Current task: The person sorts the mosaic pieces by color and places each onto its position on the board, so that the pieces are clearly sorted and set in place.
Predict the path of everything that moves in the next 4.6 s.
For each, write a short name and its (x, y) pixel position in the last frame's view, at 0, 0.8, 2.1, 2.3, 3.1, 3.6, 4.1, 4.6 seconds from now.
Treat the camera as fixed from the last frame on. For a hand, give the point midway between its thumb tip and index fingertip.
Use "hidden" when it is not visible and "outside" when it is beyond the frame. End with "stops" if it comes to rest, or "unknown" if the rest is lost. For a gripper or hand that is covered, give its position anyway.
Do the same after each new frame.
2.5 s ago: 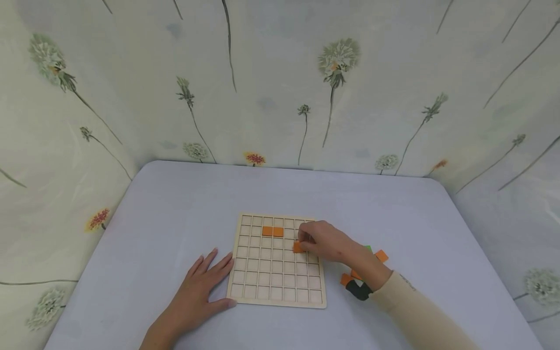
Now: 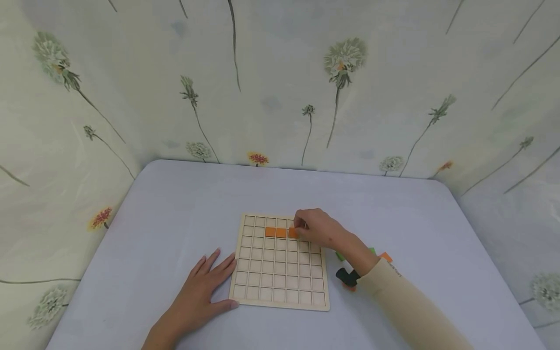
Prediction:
right hand: (306, 228) (306, 229) (328, 236) (332, 240) (347, 252) (351, 260) (355, 266) (361, 267)

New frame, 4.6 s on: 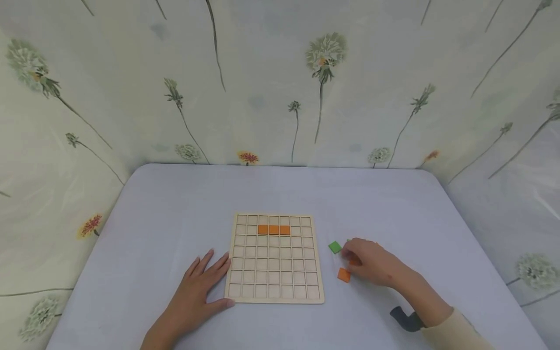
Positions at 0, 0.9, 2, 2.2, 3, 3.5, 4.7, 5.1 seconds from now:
orange square mosaic tile: (353, 266) (353, 266) (353, 268) (354, 268) (353, 268) (351, 264) (324, 249) (311, 243)
right hand: (353, 258) (363, 266) (362, 266) (362, 266) (363, 264) (361, 260) (336, 245) (325, 240)

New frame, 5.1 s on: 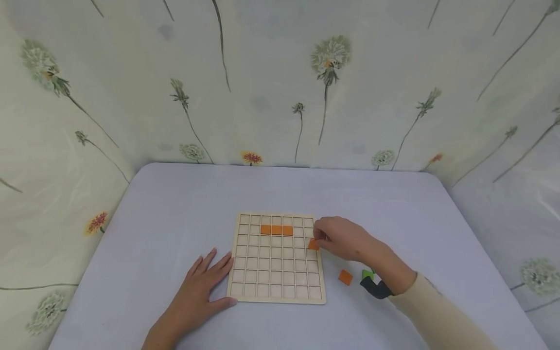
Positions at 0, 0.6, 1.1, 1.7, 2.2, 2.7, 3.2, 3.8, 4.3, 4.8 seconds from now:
orange square mosaic tile: (313, 244) (299, 239) (288, 237) (270, 236) (265, 237) stops
right hand: (327, 241) (313, 236) (300, 234) (283, 232) (278, 231) (277, 234) (277, 234) (283, 231) (293, 233) (309, 233)

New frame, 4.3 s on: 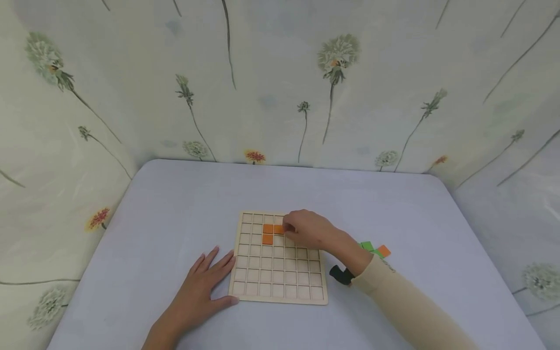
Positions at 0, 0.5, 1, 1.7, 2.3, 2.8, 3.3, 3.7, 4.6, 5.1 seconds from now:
orange square mosaic tile: (347, 279) (347, 279) (347, 279) (347, 279) (348, 278) (348, 277) (348, 276) (347, 276) (344, 273) (332, 264)
right hand: (296, 232) (313, 233) (331, 242) (353, 261) (357, 271) (357, 274) (358, 274) (357, 272) (354, 266) (342, 256)

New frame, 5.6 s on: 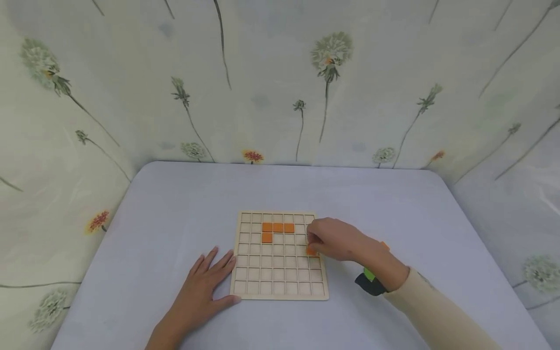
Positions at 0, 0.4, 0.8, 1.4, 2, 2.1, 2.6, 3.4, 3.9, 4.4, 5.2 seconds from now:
orange square mosaic tile: (312, 252) (299, 242) (290, 238) (281, 237) stops
right hand: (321, 245) (310, 237) (300, 233) (290, 231) (288, 231) (288, 232) (288, 232) (287, 232) (287, 233) (290, 232) (303, 231)

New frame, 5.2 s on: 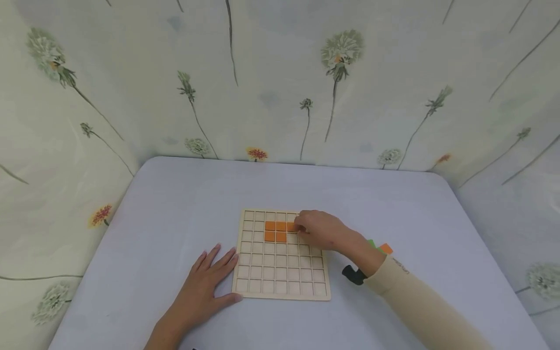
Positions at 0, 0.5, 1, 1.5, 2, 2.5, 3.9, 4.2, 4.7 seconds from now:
right hand: (307, 231) (327, 233) (349, 238) (370, 248) (379, 257) (378, 256) (379, 255) stops

